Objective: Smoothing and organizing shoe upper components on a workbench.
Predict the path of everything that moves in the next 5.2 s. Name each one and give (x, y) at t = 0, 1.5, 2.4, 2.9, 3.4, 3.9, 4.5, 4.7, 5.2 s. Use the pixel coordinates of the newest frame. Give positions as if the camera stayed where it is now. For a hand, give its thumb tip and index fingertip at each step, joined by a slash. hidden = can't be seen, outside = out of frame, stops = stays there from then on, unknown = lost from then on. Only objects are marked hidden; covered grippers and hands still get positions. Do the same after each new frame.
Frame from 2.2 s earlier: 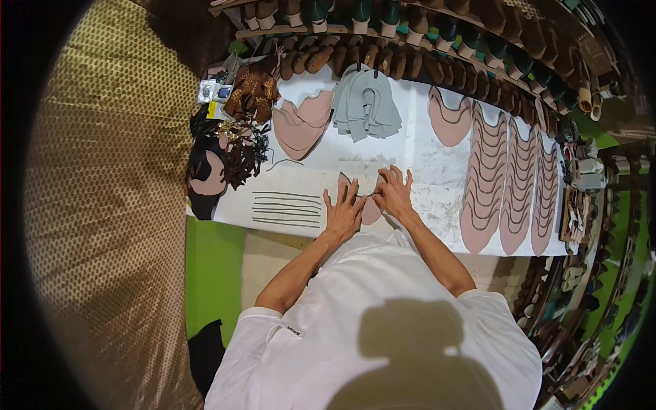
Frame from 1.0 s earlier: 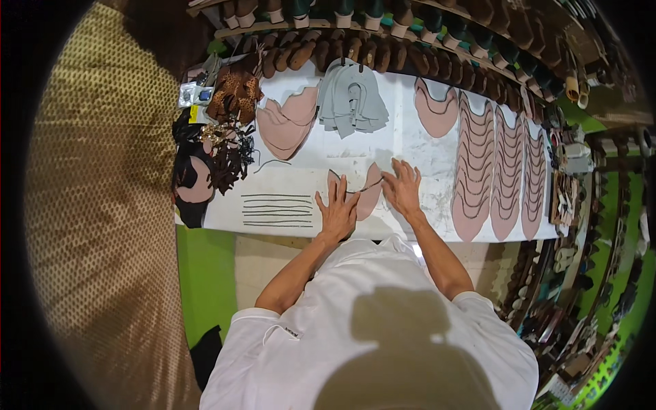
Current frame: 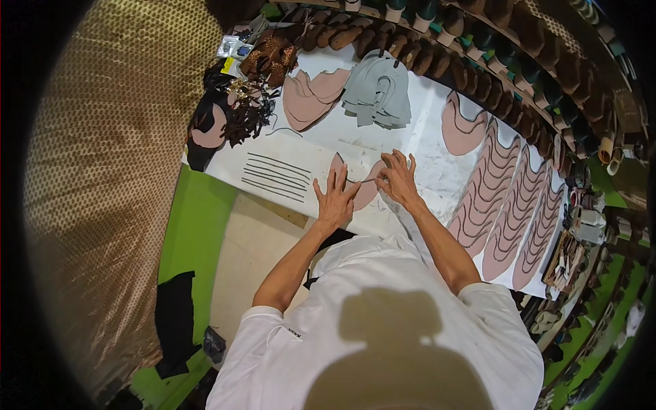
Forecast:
pink shoe upper piece: (360, 194) (366, 194) (370, 192) (371, 190) stops
thin black trim strip: (359, 182) (363, 181) (367, 178) (369, 176) stops
left hand: (348, 202)/(360, 183) (358, 195)/(366, 179) (363, 194)/(370, 179) unknown
right hand: (379, 182)/(382, 181) (378, 175)/(378, 172) (378, 172)/(377, 169) (380, 171)/(382, 169) (378, 168)/(381, 166) stops

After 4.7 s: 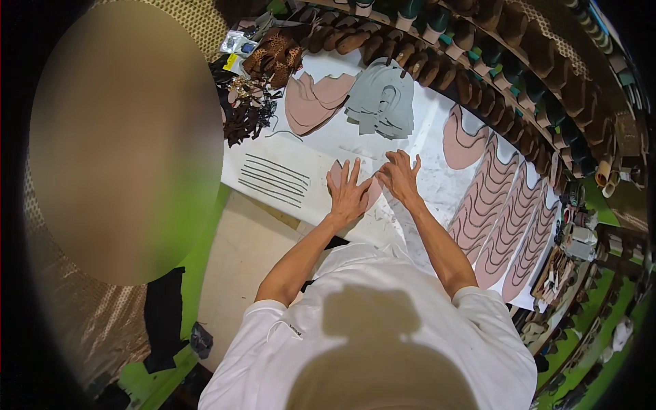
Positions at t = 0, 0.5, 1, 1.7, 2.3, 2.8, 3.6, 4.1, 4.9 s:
pink shoe upper piece: (369, 196) (369, 195) (371, 195) (371, 195) (371, 195) (371, 196) (371, 194) (355, 203) (351, 203)
thin black trim strip: (368, 179) (368, 180) (369, 179) (369, 179) (369, 178) (368, 178) (368, 178) (355, 190) (352, 189)
right hand: (378, 177)/(383, 174) (378, 176)/(383, 174) (381, 174)/(386, 174) (380, 170)/(381, 168) (380, 170)/(381, 169) (380, 172)/(383, 170) (382, 182)/(380, 171) (372, 196)/(367, 188) (359, 196)/(359, 192)

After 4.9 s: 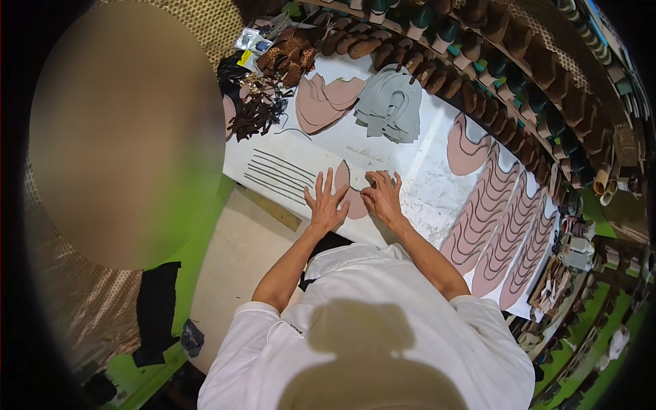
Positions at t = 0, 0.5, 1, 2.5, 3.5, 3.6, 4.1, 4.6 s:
pink shoe upper piece: (355, 204) (352, 204) (357, 202) (373, 222) (452, 171) stops
thin black trim strip: (357, 190) (353, 188) (359, 190) (377, 213) (456, 163) stops
left hand: (347, 203)/(347, 187) (348, 202)/(347, 187) (339, 194)/(327, 174) (352, 197)/(352, 192) (429, 145)/(425, 142) (435, 144)/(430, 143) (434, 145)/(430, 140) (431, 166)/(433, 155)
right hand: (364, 197)/(363, 193) (357, 195)/(354, 185) (380, 188)/(390, 176) (401, 216)/(403, 216) (473, 172)/(473, 172) (475, 172)/(475, 172) (476, 167)/(482, 164) (459, 175)/(469, 168)

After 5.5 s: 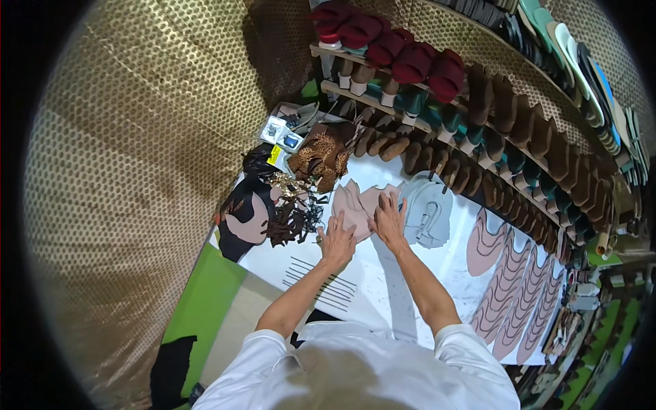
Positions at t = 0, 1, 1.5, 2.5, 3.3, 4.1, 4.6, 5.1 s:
pink shoe upper piece: (366, 213) (353, 216) (354, 215) (389, 215) (390, 313) stops
thin black trim strip: (313, 265) (313, 265) (313, 265) (313, 265) (313, 265) (319, 268) (337, 275) (381, 299)
left hand: (351, 240)/(353, 229) (332, 245)/(332, 233) (344, 245)/(350, 233) (344, 250)/(348, 241) (375, 311)/(377, 305) (349, 288)/(352, 281) (344, 276)/(349, 268) (361, 289)/(362, 286)
right hand: (372, 220)/(379, 214) (352, 231)/(355, 224) (359, 229)/(355, 223) (409, 234)/(408, 226) (391, 317)/(398, 310) (379, 295)/(382, 291) (358, 280)/(360, 278) (397, 307)/(400, 306)

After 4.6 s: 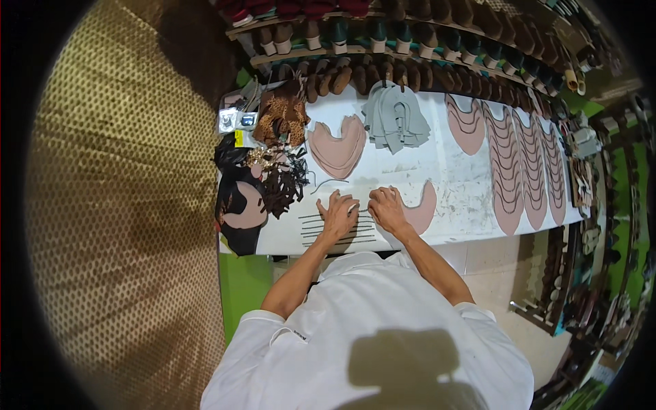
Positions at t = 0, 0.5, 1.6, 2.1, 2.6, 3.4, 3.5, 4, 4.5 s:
thin black trim strip: (348, 212) (401, 211) (415, 215) (417, 214) (417, 209) stops
left hand: (356, 213)/(357, 203) (378, 216)/(377, 213) (371, 208)/(384, 196) unknown
right hand: (370, 209)/(371, 208) (419, 215)/(421, 214) (398, 213)/(400, 207) (395, 207)/(397, 204) (395, 195)/(398, 194) (394, 195)/(398, 193) (395, 196)/(399, 192) (403, 200)/(405, 200) (402, 202)/(404, 204)

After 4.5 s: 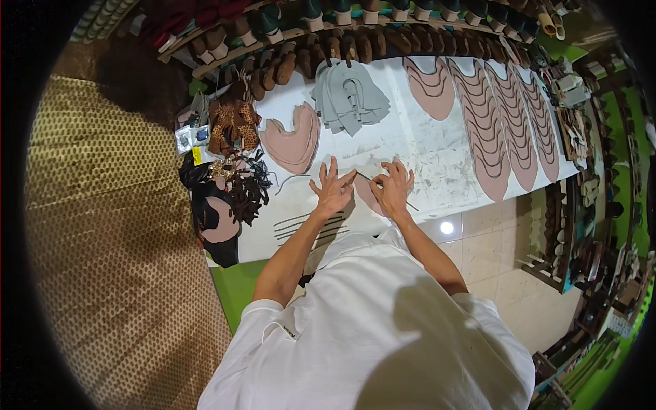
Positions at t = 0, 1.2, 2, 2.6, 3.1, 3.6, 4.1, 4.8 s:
left hand: (351, 189)/(355, 173) (354, 187)/(360, 173) (354, 188)/(364, 175) (357, 191)/(367, 179) (358, 191)/(366, 179) (358, 192)/(368, 180) (362, 195)/(368, 184) (365, 194)/(371, 183)
right hand: (373, 184)/(375, 184) (374, 181)/(377, 182) (372, 185)/(375, 185) (372, 187)/(374, 187) (371, 188)/(374, 188) (372, 189)/(373, 188) (376, 192)/(379, 184) (389, 194)/(390, 189)

